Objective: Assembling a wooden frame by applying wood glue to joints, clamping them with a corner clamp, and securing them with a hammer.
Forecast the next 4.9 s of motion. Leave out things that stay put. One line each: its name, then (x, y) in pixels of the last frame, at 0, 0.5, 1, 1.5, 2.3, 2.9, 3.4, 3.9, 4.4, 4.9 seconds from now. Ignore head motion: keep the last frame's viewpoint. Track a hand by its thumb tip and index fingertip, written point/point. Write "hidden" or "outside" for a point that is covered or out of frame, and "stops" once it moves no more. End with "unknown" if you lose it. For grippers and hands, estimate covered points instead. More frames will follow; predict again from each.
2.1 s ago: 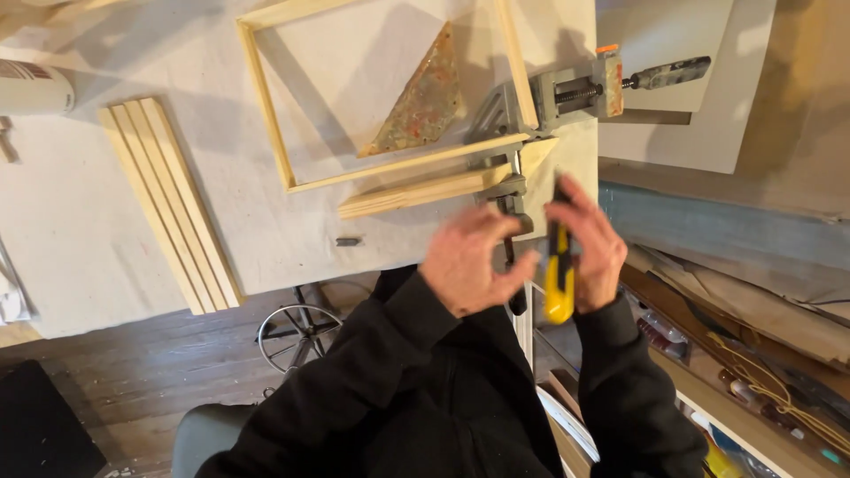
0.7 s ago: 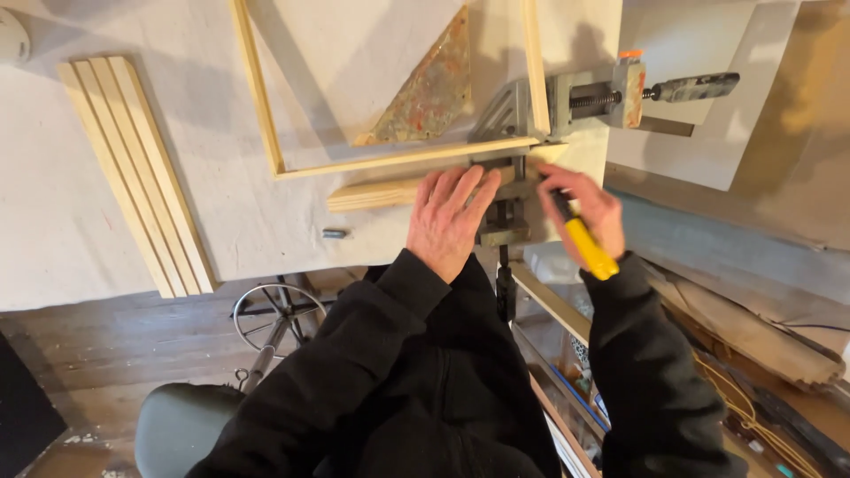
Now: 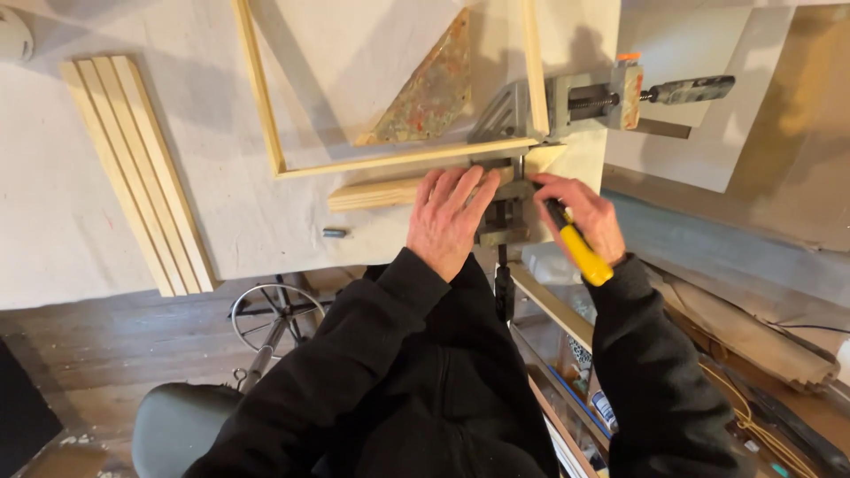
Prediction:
yellow and black utility knife: (571, 236) (579, 235) (579, 233) (596, 227) (522, 316) (309, 317) (196, 154) (195, 100) stops
short mitered wood piece: (422, 189) (422, 188) (427, 188) (423, 185) (443, 187) stops
left hand: (475, 206)/(495, 169) (475, 206)/(495, 168) (474, 206)/(497, 169) (469, 211)/(494, 170) (434, 308)/(431, 296) (142, 398)/(167, 405) (256, 401)/(260, 396) (282, 363)/(276, 337) (176, 221)/(226, 187) (281, 163)/(264, 131)
right hand: (552, 201)/(549, 187) (549, 199)/(552, 188) (549, 196)/(551, 185) (553, 196)/(559, 185) (495, 298)/(502, 275) (282, 303)/(291, 296) (199, 146)/(198, 145) outside/(77, 477) (457, 197)/(457, 147) (556, 18)/outside

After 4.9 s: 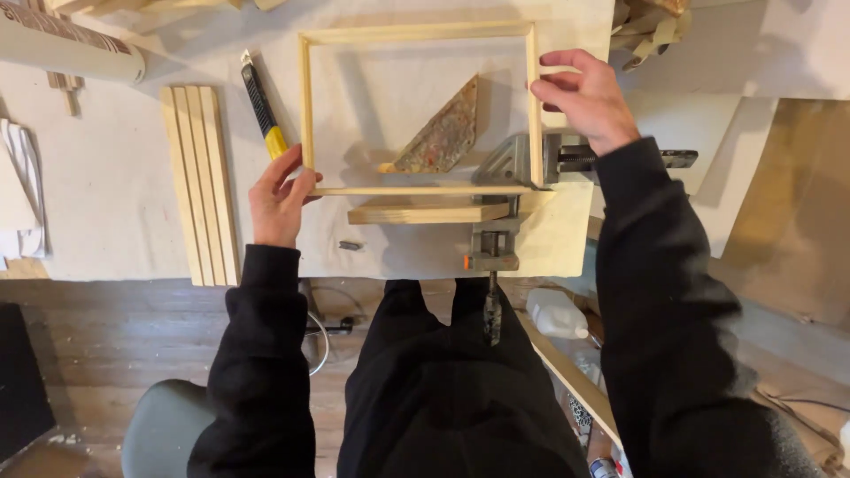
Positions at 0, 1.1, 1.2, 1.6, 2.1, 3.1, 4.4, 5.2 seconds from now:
rectangular wooden frame: (421, 110) (418, 121) (416, 121) (418, 120) (417, 122) (417, 127) stops
paint-stained triangular plate: (442, 137) (486, 138) (491, 145) (500, 158) (494, 162) (489, 174) (488, 163) (497, 159)
short mitered wood piece: (438, 214) (438, 214) (438, 214) (438, 214) (438, 214) (426, 215) (455, 209) (464, 212)
left hand: (310, 175)/(300, 150) (457, 143)/(467, 107) (468, 148)/(479, 113) (483, 167)/(489, 130) (474, 169)/(481, 132) (393, 225)/(416, 195) (465, 231)/(491, 208) (470, 230)/(490, 214)
right hand: (534, 87)/(540, 63) (529, 101)/(541, 81) (531, 102)/(539, 82) (535, 98)/(540, 80) (536, 99)/(540, 81) (490, 208)/(454, 167) (498, 194)/(480, 157) (498, 320)/(479, 314)

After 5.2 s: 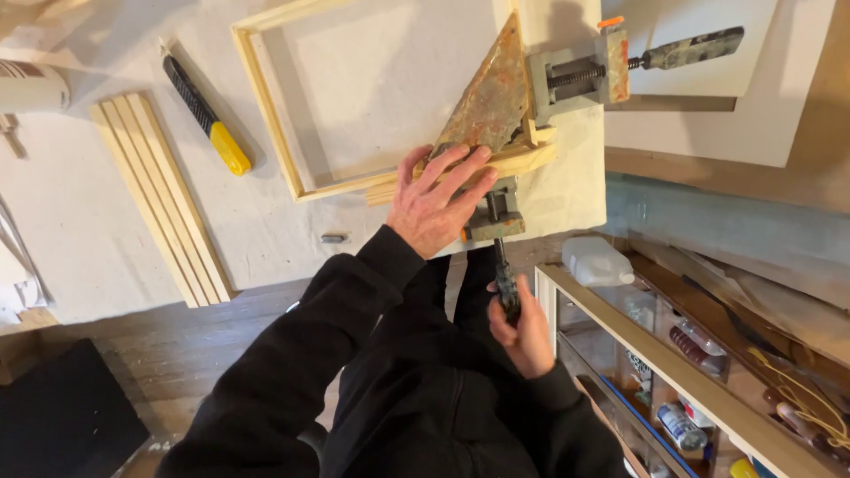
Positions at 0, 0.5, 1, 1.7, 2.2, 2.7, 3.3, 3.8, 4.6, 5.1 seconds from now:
paint-stained triangular plate: (491, 104) (496, 100) (498, 101) (498, 102) (496, 98) (493, 89) (489, 84) stops
corner clamp screw with black handle: (693, 49) (693, 49) (693, 49) (693, 49) hidden hidden (683, 44) (679, 43) (680, 48) (669, 50)
left hand: (472, 195)/(491, 172) (471, 197)/(490, 172) (475, 195)/(494, 170) (492, 195)/(499, 173) (523, 189)/(534, 139) (521, 178)/(530, 130) (516, 174)/(528, 128) stops
right hand: (524, 286)/(503, 282) (523, 289)/(499, 284) (521, 287)/(500, 286) (541, 280)/(519, 282) outside outside (696, 57)/(702, 25) (692, 41)/(688, 19) (682, 64)/(687, 30) (678, 33)/(675, 59)

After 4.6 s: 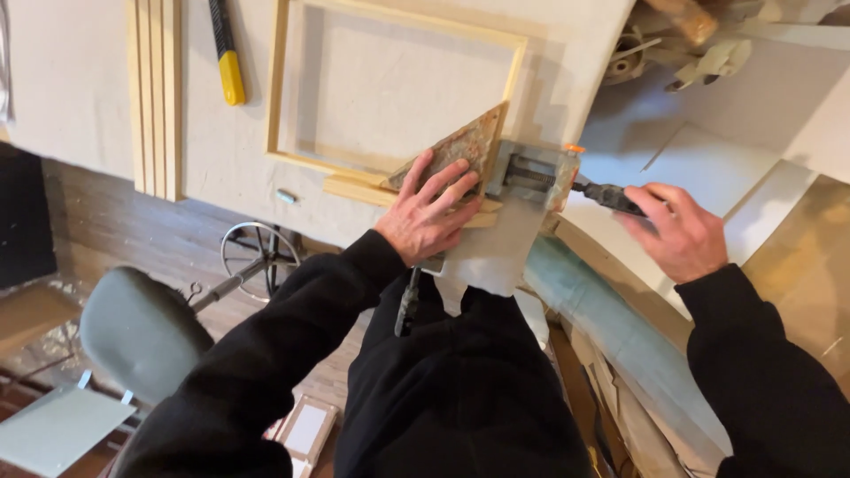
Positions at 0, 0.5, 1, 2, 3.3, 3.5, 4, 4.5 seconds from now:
rectangular wooden frame: (389, 100) (389, 101) (380, 100) (366, 107) (403, 116) (407, 112) (403, 113) (399, 115)
paint-stained triangular plate: (462, 150) (463, 149) (453, 150) (462, 141) (460, 168) stops
short mitered wood piece: (405, 200) (408, 201) (398, 203) (457, 217) (419, 212) (425, 213) (425, 218) (422, 221)
corner clamp screw with black handle: (408, 308) (408, 308) (408, 308) (414, 301) (426, 330) stops
corner clamp screw with black handle: (622, 200) (622, 195) (605, 195) (607, 190) hidden hidden hidden hidden
left hand: (453, 232)/(475, 201) (452, 233)/(473, 202) (448, 232)/(469, 203) (442, 224)/(463, 197) (359, 187)/(375, 182) stops
right hand: (617, 214)/(631, 191) (631, 187)/(624, 205) (593, 198)/(610, 205) (408, 297)/(418, 305) (412, 237)/(470, 226) (414, 239)/(467, 226) (413, 245)/(464, 232) (409, 246)/(461, 235)

